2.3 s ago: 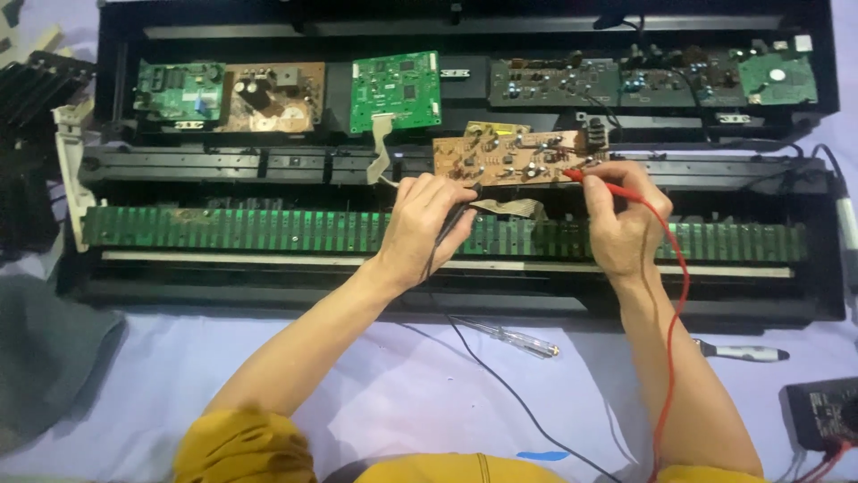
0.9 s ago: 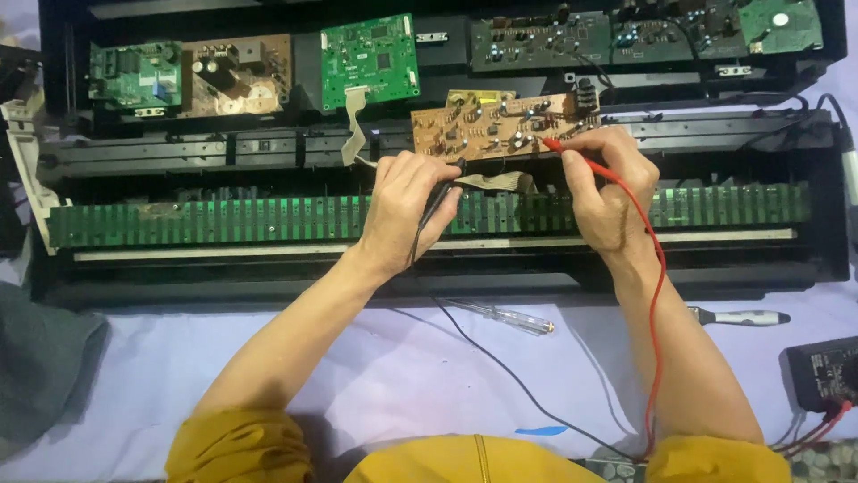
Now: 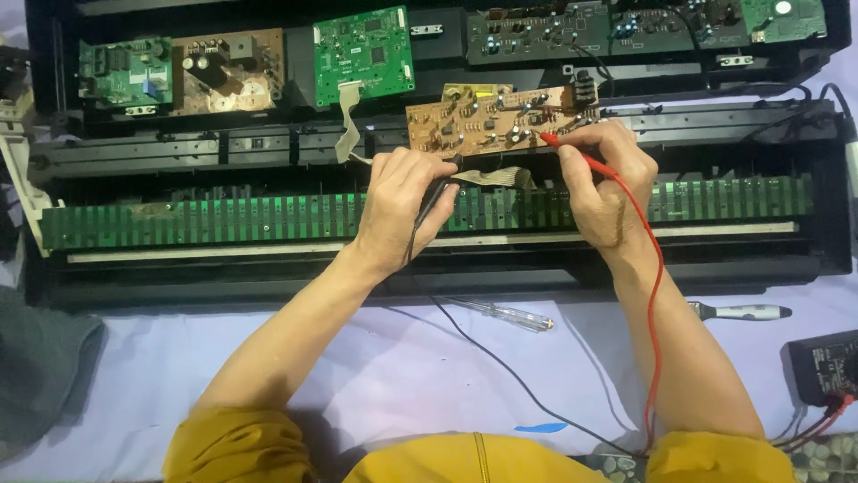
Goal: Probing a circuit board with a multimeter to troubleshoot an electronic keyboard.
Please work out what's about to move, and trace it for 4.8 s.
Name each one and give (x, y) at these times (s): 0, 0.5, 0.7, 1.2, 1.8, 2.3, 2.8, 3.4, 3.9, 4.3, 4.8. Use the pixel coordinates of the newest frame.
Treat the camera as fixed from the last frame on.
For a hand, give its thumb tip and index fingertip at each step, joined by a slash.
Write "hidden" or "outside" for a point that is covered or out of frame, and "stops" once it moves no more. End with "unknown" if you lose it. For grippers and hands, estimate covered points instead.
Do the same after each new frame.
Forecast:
red multimeter probe: (583, 158) (610, 150) (647, 142) (642, 135) (632, 138) (623, 141) (621, 140) (626, 140) (591, 156) (587, 157) (582, 157)
black multimeter probe: (433, 190) (431, 189) (430, 195) (432, 196) (425, 193) (414, 161) (419, 166) (419, 171) (433, 187) stops
left hand: (460, 183)/(458, 170) (457, 181)/(456, 168) (455, 183)/(456, 168) (458, 184)/(457, 169) (453, 181)/(452, 165) (431, 167)/(424, 126) (435, 165)/(436, 129) (436, 173)/(439, 148) (456, 184)/(457, 167) stops
right hand: (564, 144)/(560, 141) (599, 129)/(586, 133) (653, 116)/(628, 128) (635, 111)/(614, 127) (638, 111)/(610, 132) (624, 120)/(609, 134) (620, 116)/(600, 133) (628, 120)/(606, 131) (579, 142)/(570, 145) (573, 146)/(565, 144) (568, 147)/(561, 146)

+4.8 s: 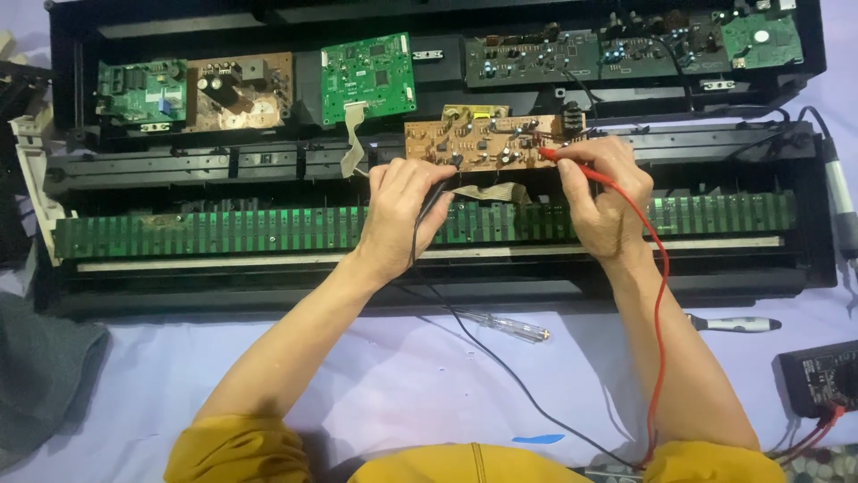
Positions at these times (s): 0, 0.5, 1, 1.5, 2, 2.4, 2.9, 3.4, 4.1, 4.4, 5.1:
red multimeter probe: (576, 166) (573, 171) (571, 173) (570, 180) (570, 179) (568, 182) (569, 180) (572, 180) (575, 175) stops
right hand: (563, 157)/(556, 155) (554, 160)/(550, 160) (552, 162)/(549, 161) (552, 168)/(547, 171) (551, 167)/(547, 168) (549, 168)/(545, 170) (552, 165)/(547, 168) (557, 165)/(551, 170) (561, 163)/(554, 163) stops

